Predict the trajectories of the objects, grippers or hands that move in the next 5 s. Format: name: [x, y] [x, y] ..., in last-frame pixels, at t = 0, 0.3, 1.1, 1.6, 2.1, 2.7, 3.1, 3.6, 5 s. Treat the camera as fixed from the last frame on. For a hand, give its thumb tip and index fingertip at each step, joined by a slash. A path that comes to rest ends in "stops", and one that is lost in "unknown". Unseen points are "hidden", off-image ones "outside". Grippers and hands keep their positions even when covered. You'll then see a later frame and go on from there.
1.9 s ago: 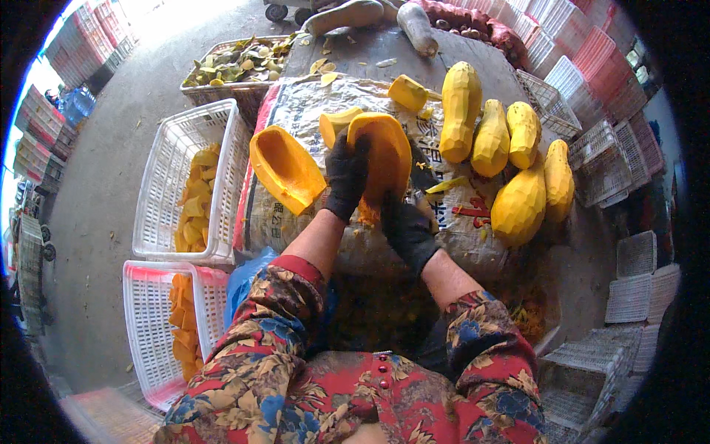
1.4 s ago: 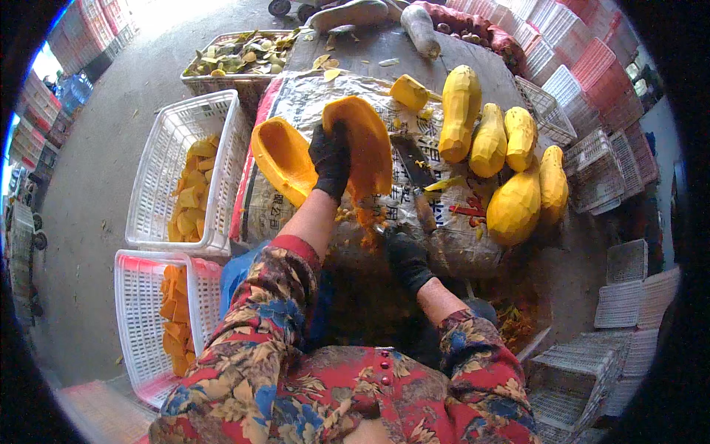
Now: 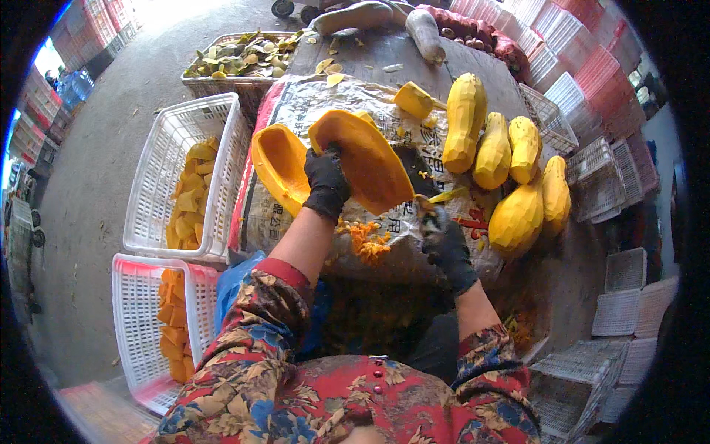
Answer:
large hollowed squash half: [364, 161] [384, 170] [449, 180] [480, 187] [496, 196] [444, 197] [390, 208] [366, 215] [375, 205]
cleaver: [416, 173] [416, 173] [416, 173] [416, 173] [416, 173] [416, 173] [416, 173] [416, 173] [440, 249]
clump of orange squash pulp: [366, 241] [366, 241] [366, 241] [425, 268] hidden hidden hidden hidden hidden
left hand: [335, 140]/[335, 136] [360, 167]/[366, 162] [435, 243]/[431, 226] [394, 248]/[383, 209] [378, 176]/[380, 167] [537, 312]/[558, 298] [374, 205]/[372, 201] [358, 215]/[354, 198] [365, 206]/[364, 196]
right hand: [428, 228]/[425, 215] [461, 219]/[462, 208] [446, 237]/[442, 227] [474, 229]/[464, 220] [486, 234]/[485, 222] [448, 242]/[445, 228] [397, 237]/[393, 222] [434, 218]/[437, 203] [446, 312]/[448, 295]

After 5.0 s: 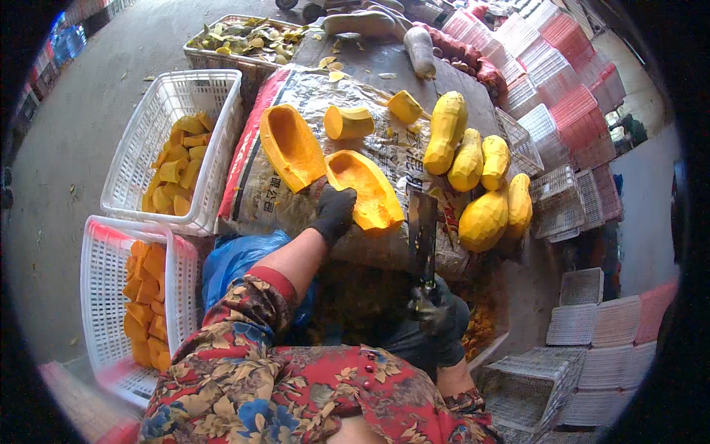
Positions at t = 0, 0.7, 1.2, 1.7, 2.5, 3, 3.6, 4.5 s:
large hollowed squash half: [364, 191] [370, 176] [361, 183] [358, 185] [360, 183] [361, 186] [353, 188] [359, 184]
cleaver: [422, 233] [396, 241] [377, 244] [383, 247] [372, 243] [373, 248] [413, 218] [412, 204]
left hand: [355, 190]/[354, 182] [363, 183]/[342, 159] [352, 189]/[332, 173] [350, 191]/[329, 177] [351, 194]/[330, 178] [351, 195]/[332, 180] [344, 189]/[333, 177] [349, 179]/[339, 164]
right hand: [422, 293]/[424, 278] [402, 295]/[406, 278] [374, 297]/[383, 278] [377, 291]/[389, 268] [377, 290]/[381, 275] [369, 293]/[378, 276] [413, 238]/[425, 223] [496, 259]/[492, 250]

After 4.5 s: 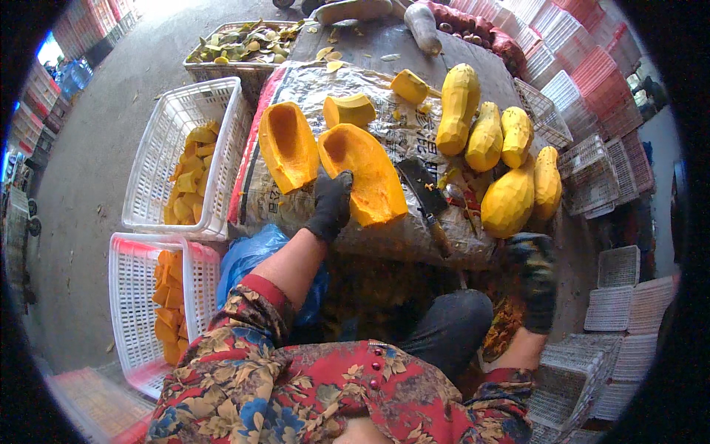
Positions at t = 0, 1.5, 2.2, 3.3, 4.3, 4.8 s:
large hollowed squash half: [364, 174] [375, 193] [380, 199] [357, 212] [371, 165] [371, 165]
hollowed squash half: [288, 145] [288, 145] [288, 145] [288, 145] [297, 146] [306, 154]
cleaver: [423, 191] [392, 254] [367, 206] [364, 179] [336, 181] [311, 195]
left hand: [351, 170]/[342, 156] [362, 194]/[370, 194] [368, 202]/[375, 199] [358, 208]/[369, 210] [290, 149]/[264, 138] [298, 161]/[293, 149]
right hand: [523, 246]/[517, 235] [422, 315]/[422, 286] [411, 265]/[412, 241] [395, 223]/[394, 210] [364, 240]/[364, 220] [345, 265]/[345, 239]

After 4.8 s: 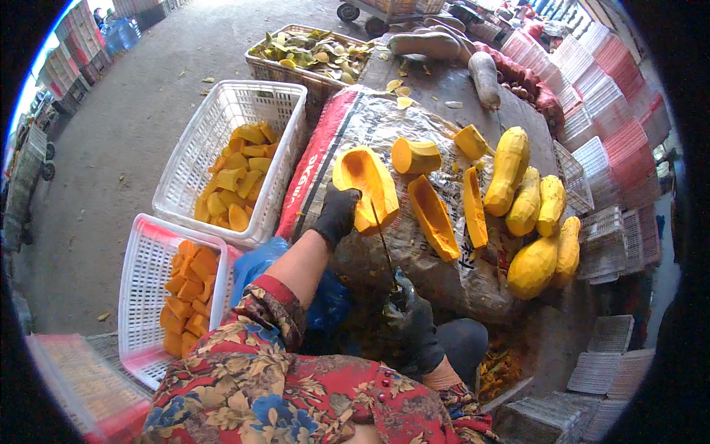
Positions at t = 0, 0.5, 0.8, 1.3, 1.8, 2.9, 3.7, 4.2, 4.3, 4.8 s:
hollowed squash half: [367, 188] [378, 191] [392, 205] [395, 214] [384, 226] [285, 147] [199, 165] [197, 175] [186, 192] hidden
hollow squash wedge: hidden hidden hidden hidden [405, 208] [435, 224] stops
cleaver: [383, 239] [394, 227] [400, 236] [380, 215] [390, 195] [391, 178] [186, 85] [196, 181] [223, 191] [388, 185]
left hand: [360, 193]/[355, 179] [378, 207]/[381, 197] [398, 236]/[402, 222] [396, 258]/[400, 232] [385, 233]/[393, 233] [282, 184]/[284, 170] [191, 203]/[177, 194] [194, 206]/[181, 202] [191, 204]/[181, 204] [258, 185]/[255, 168]
right hand: [390, 303]/[394, 279] [413, 293]/[419, 268] [430, 302]/[436, 289] [419, 271]/[424, 260] [405, 249]/[414, 240] [388, 230]/[387, 229] [219, 176]/[220, 167] [231, 210]/[237, 211] [247, 219]/[251, 220] [387, 248]/[383, 236]

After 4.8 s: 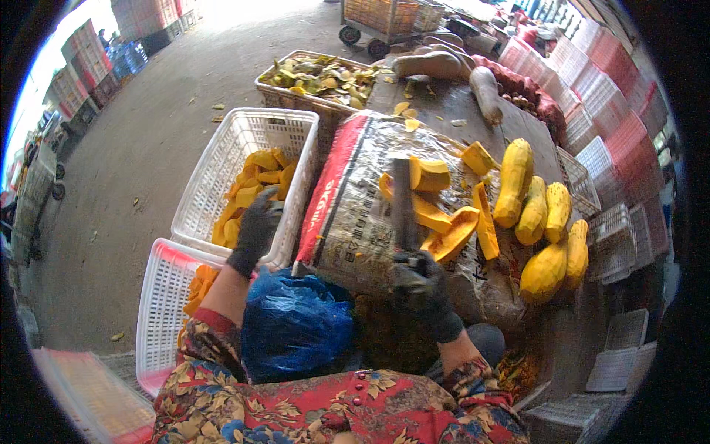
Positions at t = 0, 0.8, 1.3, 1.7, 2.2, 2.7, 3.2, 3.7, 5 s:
large hollowed squash half: [419, 208] [414, 217] [418, 213] [399, 235] [235, 199] [194, 217] [197, 230] hidden hidden
cleaver: [403, 205] [448, 255] [439, 250] [456, 249] [270, 104] [231, 193] [228, 218] [318, 178] [471, 247]
left hand: [278, 210]/[274, 194] [382, 213]/[376, 207] [398, 226]/[396, 227] [366, 269]/[372, 253] [228, 224]/[222, 215] [199, 231]/[192, 223] [203, 230]/[196, 227] [239, 214]/[224, 193] [439, 254]/[436, 257]
right hand: [405, 265]/[400, 255] [442, 297]/[436, 294] [438, 287]/[429, 285] [448, 291]/[436, 290] [307, 201]/[304, 191] [259, 235]/[265, 237] [253, 258]/[258, 253] [340, 237]/[339, 233] [442, 271]/[434, 267]

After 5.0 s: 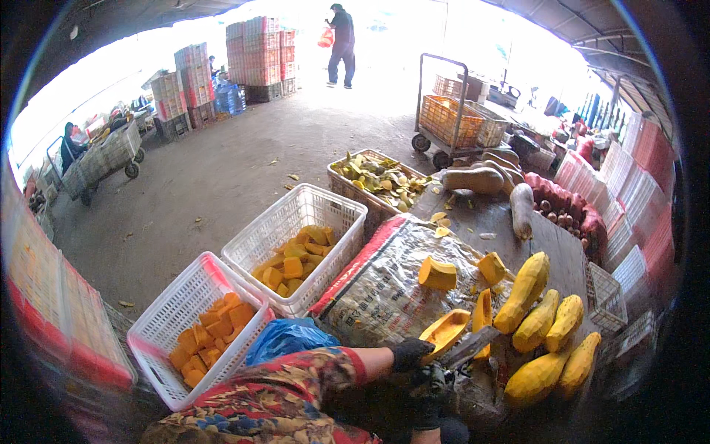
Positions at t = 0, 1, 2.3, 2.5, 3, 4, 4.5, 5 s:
narrow squash wedge: [483, 320] [483, 320] [483, 320] [478, 322] [472, 319] [245, 236] hidden hidden
hollow squash wedge: [444, 333] [247, 230] hidden hidden hidden hidden hidden hidden
cleaver: [468, 347] [289, 250] [546, 349] [549, 350] [541, 346] [298, 265] [449, 308] [466, 328]
left hand: [433, 345]/[431, 349] [250, 256]/[244, 244] [453, 348]/[461, 344] [480, 341]/[477, 346] [468, 332]/[467, 335] [246, 247]/[241, 240] [343, 262]/[345, 248] [454, 284]/[452, 257]
right hand: [434, 364]/[428, 359] [293, 271]/[297, 273] [506, 365]/[507, 357] [517, 368]/[513, 363] [508, 368]/[510, 363] [309, 300]/[312, 302] [428, 349]/[428, 343] [449, 361]/[447, 358]

